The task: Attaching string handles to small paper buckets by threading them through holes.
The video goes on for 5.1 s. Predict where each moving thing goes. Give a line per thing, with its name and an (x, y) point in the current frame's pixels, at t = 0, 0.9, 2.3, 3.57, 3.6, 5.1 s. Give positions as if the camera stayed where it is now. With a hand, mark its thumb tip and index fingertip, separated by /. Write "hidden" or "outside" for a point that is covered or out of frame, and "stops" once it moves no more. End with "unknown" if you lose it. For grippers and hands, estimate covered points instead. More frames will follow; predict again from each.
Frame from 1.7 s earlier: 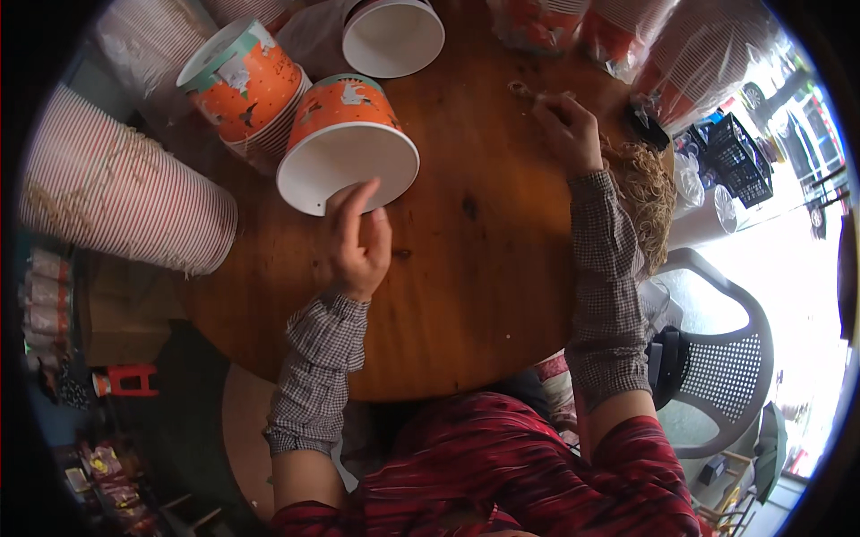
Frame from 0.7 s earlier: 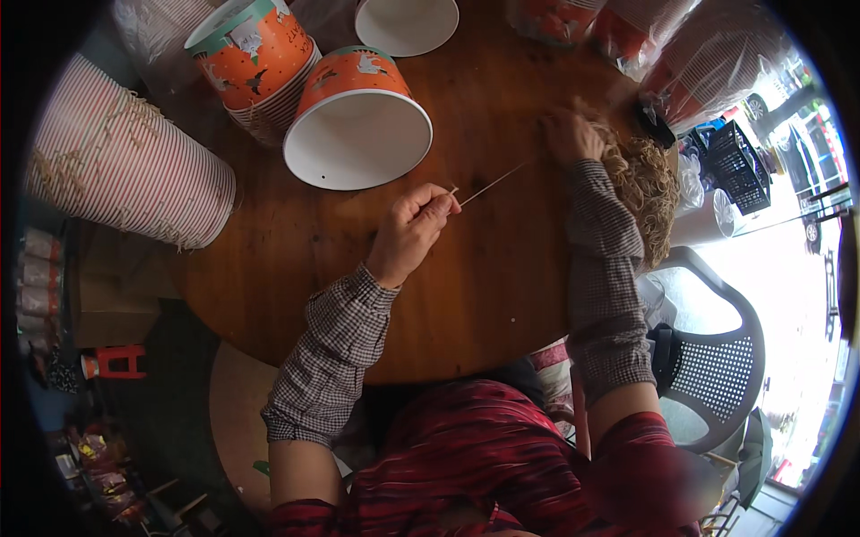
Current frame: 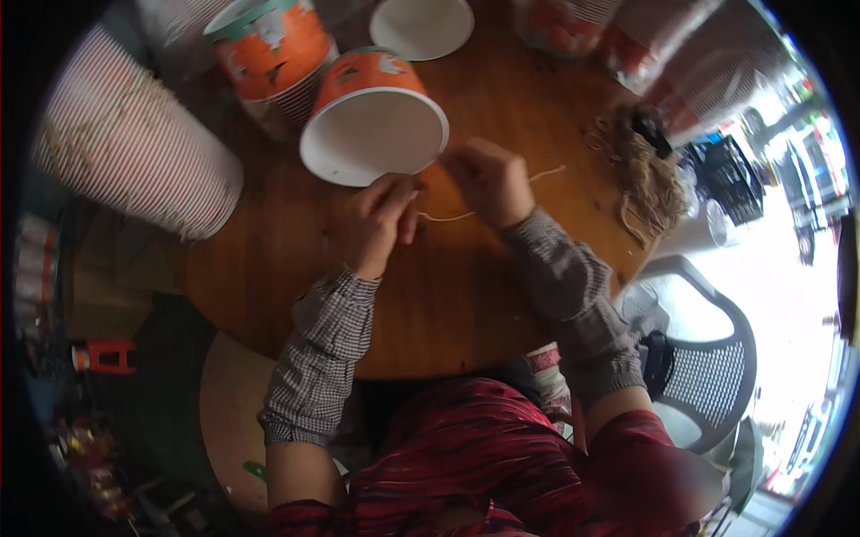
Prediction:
single piece of twine: (464, 216) (486, 191) (474, 211) (441, 217) (442, 217) (457, 218)
bundle of twine strings: (645, 177) (590, 290) (615, 151) stops
left hand: (411, 177)/(425, 192) (414, 188)/(422, 200) (441, 186)/(449, 162) (414, 174)/(407, 200) (415, 175)/(405, 201) (388, 158)/(391, 157)
right hand: (452, 164)/(449, 159) (590, 283)/(591, 288) (461, 183)/(458, 188) (430, 189)/(427, 178) (430, 189)/(427, 178) (466, 137)/(464, 143)

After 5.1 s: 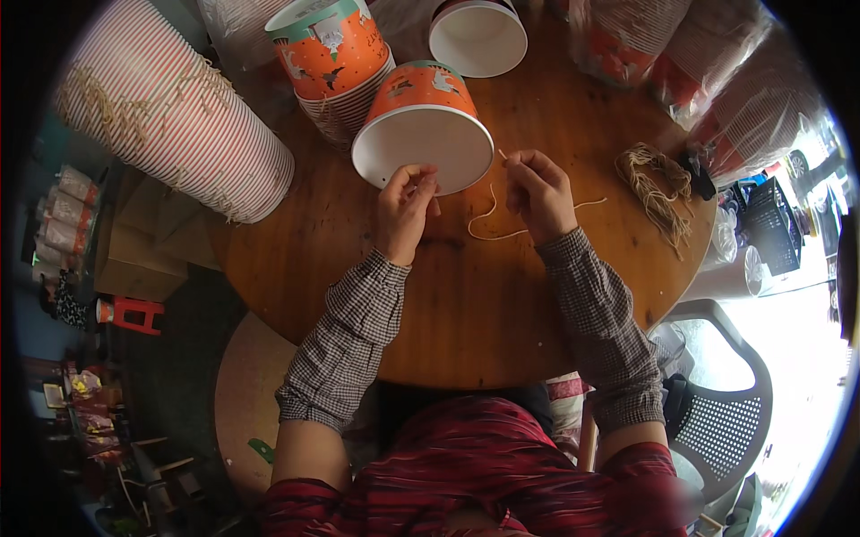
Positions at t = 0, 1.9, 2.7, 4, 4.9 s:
orange printed paper bucket: (422, 128) (422, 128) (405, 131) (457, 118) (457, 118)
single piece of twine: (494, 238) (494, 237) (491, 237) (546, 222) (480, 238)
left hand: (434, 172)/(438, 171) (417, 185)/(435, 156) (459, 190)/(454, 165) (448, 191)/(444, 196) (448, 193)/(445, 190)
right hand: (511, 160)/(508, 166) (515, 158)/(513, 157) (486, 176)/(482, 174) (461, 204)/(460, 194) (462, 198)/(465, 199)

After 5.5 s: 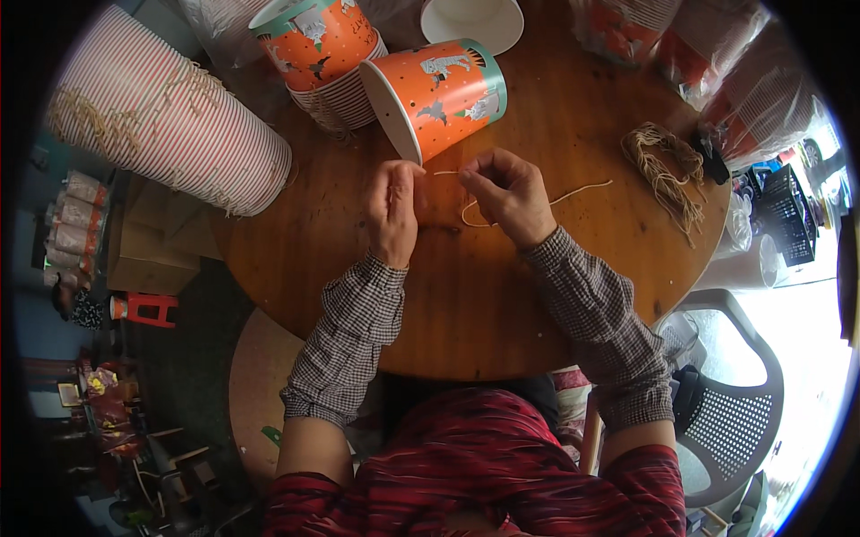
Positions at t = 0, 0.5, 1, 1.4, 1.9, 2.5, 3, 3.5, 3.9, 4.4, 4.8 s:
orange printed paper bucket: (435, 98) (435, 98) (435, 98) (435, 98) (441, 99) (446, 98) (430, 114) (434, 113) (434, 116) (435, 122) (411, 132)
left hand: (413, 168)/(420, 174) (434, 172)/(436, 185) (441, 178)/(438, 177) (441, 177)/(438, 176) (414, 157)/(401, 137) (437, 147)/(424, 135) (450, 174)/(436, 165) (452, 177)/(439, 163) (458, 177)/(441, 156) (445, 170)/(445, 160) (452, 169)/(445, 148)
right hand: (465, 177)/(470, 177) (457, 186)/(464, 186) (460, 183)/(466, 186) (465, 178)/(470, 180) (481, 157)/(484, 164) (489, 146)/(488, 147) (470, 161)/(470, 160) (471, 161)/(470, 159) (467, 165)/(468, 159) (464, 164)/(469, 157) (476, 163)/(475, 158)

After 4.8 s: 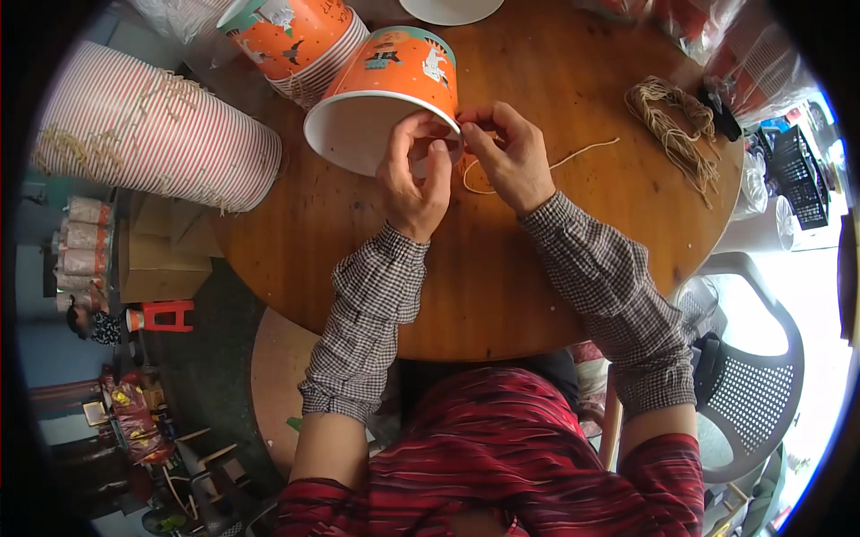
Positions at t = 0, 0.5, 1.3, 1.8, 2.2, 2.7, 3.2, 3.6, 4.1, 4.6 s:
orange printed paper bucket: (384, 101) (382, 108) (380, 104) (350, 109) (346, 113) (383, 111) (377, 116) stops
single piece of twine: (481, 192) (482, 194) (483, 193) (545, 167) (560, 161) (513, 174) (490, 168) (508, 163) (494, 177) (499, 176)
left hand: (442, 137)/(433, 115) (452, 129)/(445, 117) (456, 138)/(454, 132) (445, 133)/(443, 123) (432, 130)/(432, 119) (464, 135)/(463, 135) (456, 129)/(460, 129) (447, 130)/(456, 135) (458, 137)/(473, 138) (448, 131)/(461, 130)
right hand: (468, 128)/(467, 123) (472, 133)/(471, 125) (474, 141)/(473, 129) (459, 161)/(454, 147) (464, 156)/(466, 145) (486, 117)/(487, 110) (472, 135)/(473, 123) (504, 114)/(501, 104) (481, 138)/(470, 127) (476, 135)/(472, 131)

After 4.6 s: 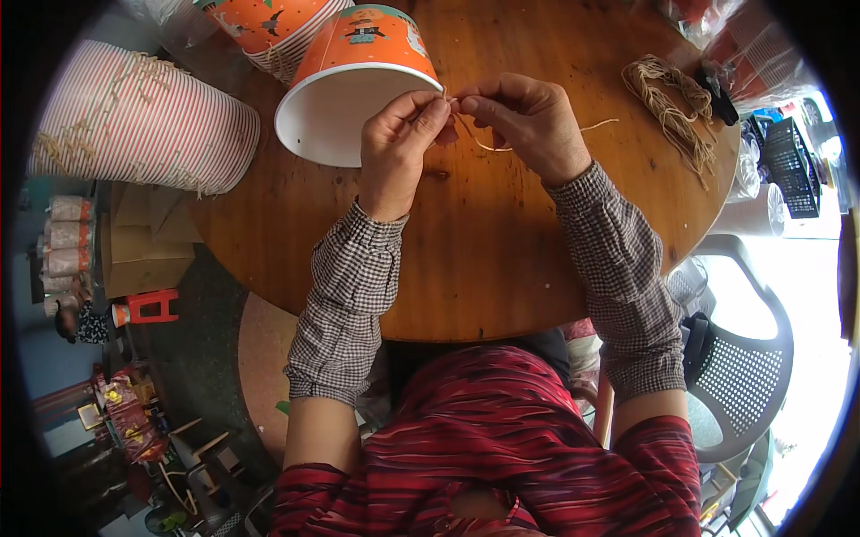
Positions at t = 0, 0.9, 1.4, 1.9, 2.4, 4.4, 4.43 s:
single piece of twine: (492, 148) (479, 147) (480, 148) (479, 139) (474, 143) (490, 142) (490, 142)
left hand: (438, 99)/(451, 99) (451, 111)/(448, 102) (451, 113)/(449, 112) (431, 99)/(445, 98) (442, 103)/(451, 103) (454, 112)/(455, 110) (454, 113)/(455, 111)
right hand: (468, 104)/(463, 100) (471, 112)/(475, 106) (469, 116)/(472, 104) (461, 108)/(454, 96) (464, 106)/(463, 100) (483, 94)/(486, 102) (484, 94)/(487, 102)

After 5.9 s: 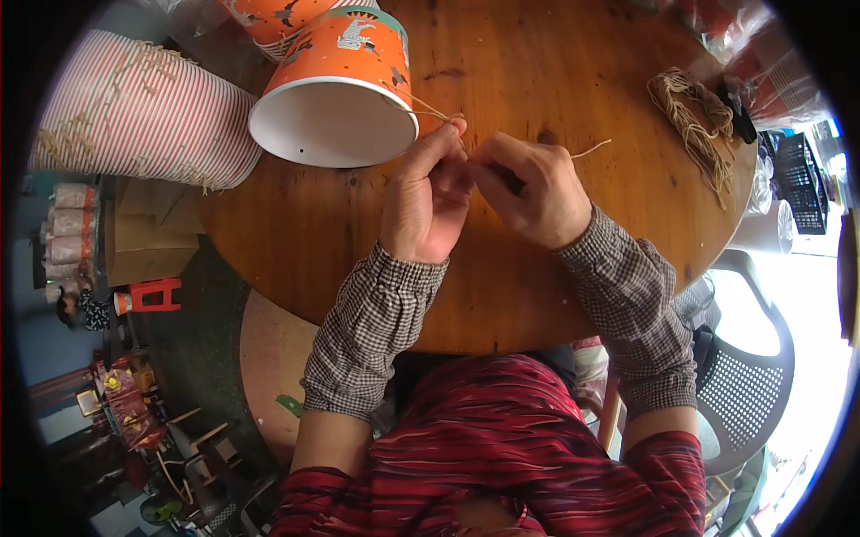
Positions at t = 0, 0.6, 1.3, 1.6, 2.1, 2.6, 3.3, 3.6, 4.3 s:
orange printed paper bucket: (336, 89) (340, 88) (388, 67) (401, 56) (456, 49) (464, 47) (476, 83) stops
single piece of twine: (461, 141) (432, 214) (443, 232) (446, 242) (582, 84) (565, 64) (511, 131) (549, 132) (519, 191)
left hand: (450, 125)/(459, 120) (402, 115)/(415, 108) (452, 129)/(440, 148) (442, 112)/(422, 99) (424, 113)/(424, 109) (411, 128)/(413, 105) (507, 225)/(481, 168) (494, 220)/(495, 199) (488, 217)/(488, 219)
right hand: (484, 174)/(491, 166) (468, 275)/(466, 270) (461, 311)/(466, 308) (464, 321)/(452, 324) (614, 74)/(583, 31) (630, 79)/(607, 40) (547, 147)/(518, 129) (555, 150)/(520, 124) (567, 138)/(548, 138)

